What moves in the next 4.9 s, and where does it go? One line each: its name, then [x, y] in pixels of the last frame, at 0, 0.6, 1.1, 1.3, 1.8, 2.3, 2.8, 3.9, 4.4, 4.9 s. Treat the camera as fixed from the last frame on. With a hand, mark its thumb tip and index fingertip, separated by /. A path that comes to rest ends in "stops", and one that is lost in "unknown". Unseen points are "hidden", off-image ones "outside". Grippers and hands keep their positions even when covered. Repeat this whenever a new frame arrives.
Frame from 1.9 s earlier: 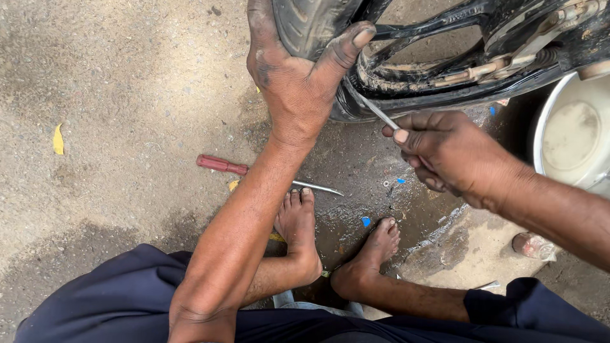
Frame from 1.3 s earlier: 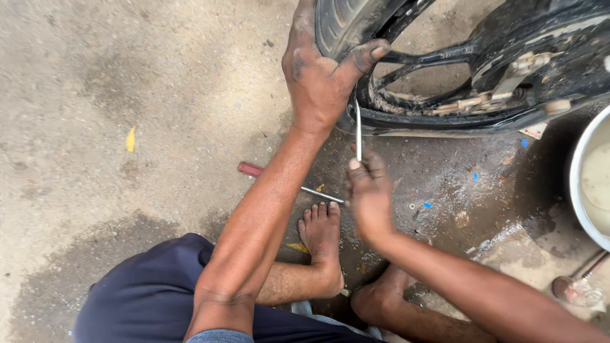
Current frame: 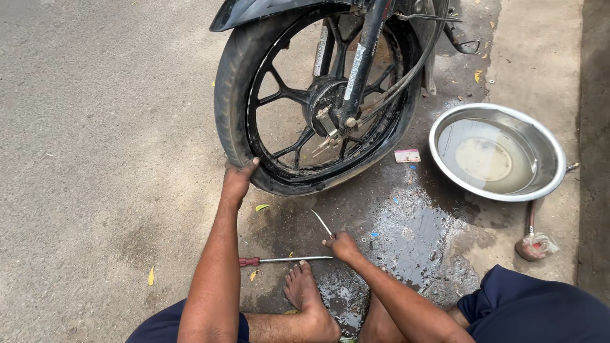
short flat-tipped tire lever with dark red handle: [330, 233] [338, 257] stops
left hand: [263, 154]/[244, 149] [265, 59]/[220, 38] [273, 63]/[237, 58] [256, 93]/[213, 76] [259, 79]/[227, 70] [261, 78]/[226, 69] [260, 69]/[219, 63] [265, 87]/[228, 64] [274, 49]/[252, 59] [256, 71]/[212, 66]
right hand: [318, 238]/[328, 239] [297, 105]/[302, 102] [295, 40]/[298, 55] [272, 70]/[283, 73] [260, 55]/[268, 59] [258, 51]/[266, 57] [269, 90]/[280, 84] [267, 96]/[273, 101] [298, 6]/[287, 0] [306, 51]/[303, 57]

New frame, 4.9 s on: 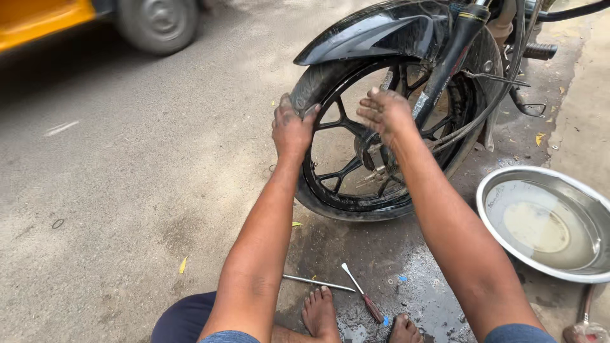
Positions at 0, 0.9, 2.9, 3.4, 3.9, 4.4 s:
black motorcycle front wheel with tire: [386, 138] [373, 138] [387, 150] [383, 145] [384, 152] [386, 144]
left hand: [323, 103]/[285, 92] [317, 113]/[299, 110] unknown
right hand: [371, 91]/[365, 96] [293, 151]/[301, 142] [293, 197]/[310, 171] [294, 193]/[307, 171] [303, 204]/[317, 185] [324, 219]/[336, 194]

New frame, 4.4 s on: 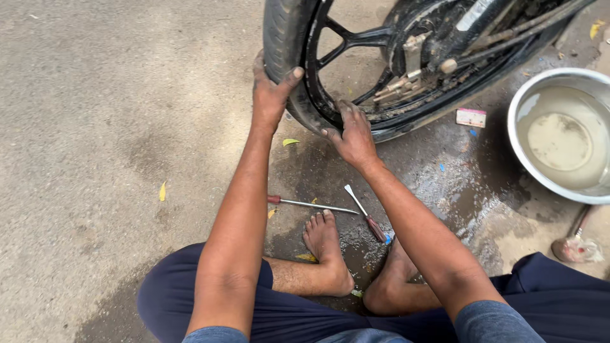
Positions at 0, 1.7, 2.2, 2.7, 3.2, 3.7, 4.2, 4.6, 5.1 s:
short flat-tipped tire lever with dark red handle: [366, 215] [388, 191] [576, 172] [379, 92] [361, 97] [351, 105] [288, 127] [340, 146] [341, 95]
black motorcycle front wheel with tire: [424, 33] hidden hidden [416, 35] [411, 36] [405, 36] [398, 35] [394, 34] [409, 31]
right hand: [326, 134]/[342, 102] [388, 201]/[391, 194] [553, 180]/[565, 176] [394, 103]/[393, 97] [375, 111]/[365, 104] [356, 126]/[349, 128] [273, 136]/[280, 120] [341, 165]/[341, 151] [339, 111]/[339, 115]

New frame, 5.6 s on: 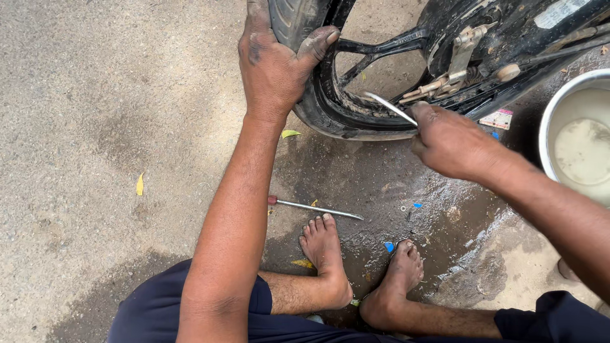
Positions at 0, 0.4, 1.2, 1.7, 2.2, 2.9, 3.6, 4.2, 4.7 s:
short flat-tipped tire lever with dark red handle: [415, 122] [393, 99] [310, 147] [402, 132] [374, 103] [366, 140] [260, 140] [346, 186] [468, 121]
black motorcycle front wheel with tire: [462, 27] [465, 25] [461, 28] [458, 30] outside [454, 36] [475, 0] outside hidden
left hand: [339, 40]/outside [341, 33]/[298, 8] unknown
right hand: [404, 138]/[412, 120] [399, 110]/[396, 98] [280, 133]/[282, 125] [406, 148]/[407, 137] [375, 113]/[407, 116] [359, 150]/[357, 145] [249, 150]/[245, 149] [343, 194]/[343, 188] [469, 128]/[466, 116]

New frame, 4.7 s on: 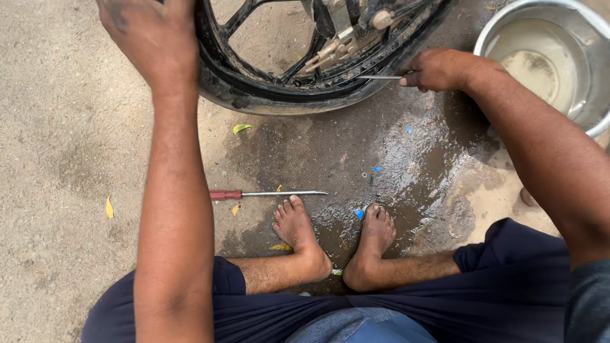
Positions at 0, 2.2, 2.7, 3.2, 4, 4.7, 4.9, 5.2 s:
short flat-tipped tire lever with dark red handle: [398, 77] [362, 104] [352, 127] [338, 132] [385, 130] [352, 159] [359, 160] [377, 152]
right hand: [398, 83]/[398, 73] [362, 112]/[370, 110] [349, 135]/[354, 123] [336, 142]/[343, 123] [384, 130]/[385, 126] [346, 166]/[351, 160] [352, 169]/[357, 161] [365, 166]/[365, 154]

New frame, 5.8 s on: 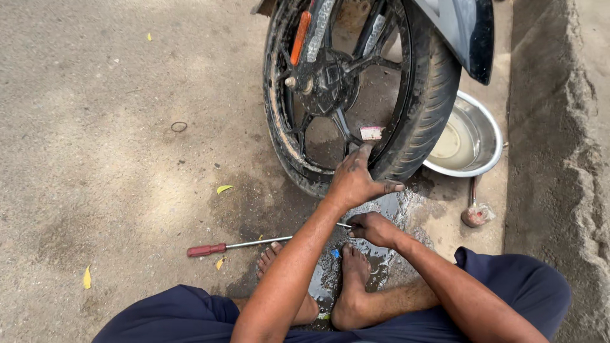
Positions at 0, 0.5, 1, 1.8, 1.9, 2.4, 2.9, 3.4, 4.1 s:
short flat-tipped tire lever with dark red handle: [351, 227] [321, 246] stops
black motorcycle front wheel with tire: [345, 84] [348, 85] [345, 83] [346, 85] [346, 85] [348, 79] [351, 79] [347, 100] [347, 91]
left hand: [402, 192]/[368, 141] [366, 208]/[355, 153] [346, 207]/[345, 162] [404, 57]/[398, 60] [412, 65]/[422, 73] [417, 42]/[433, 47] [420, 46]/[430, 60] [374, 170]/[366, 151] [391, 170]/[382, 149]
right hand: [349, 236]/[346, 226] [352, 260]/[347, 229] [404, 107]/[448, 90] [407, 95]/[446, 76] [405, 106]/[443, 87] [401, 93]/[438, 89] [409, 95]/[427, 80] [388, 140]/[443, 125] [390, 149]/[432, 131]

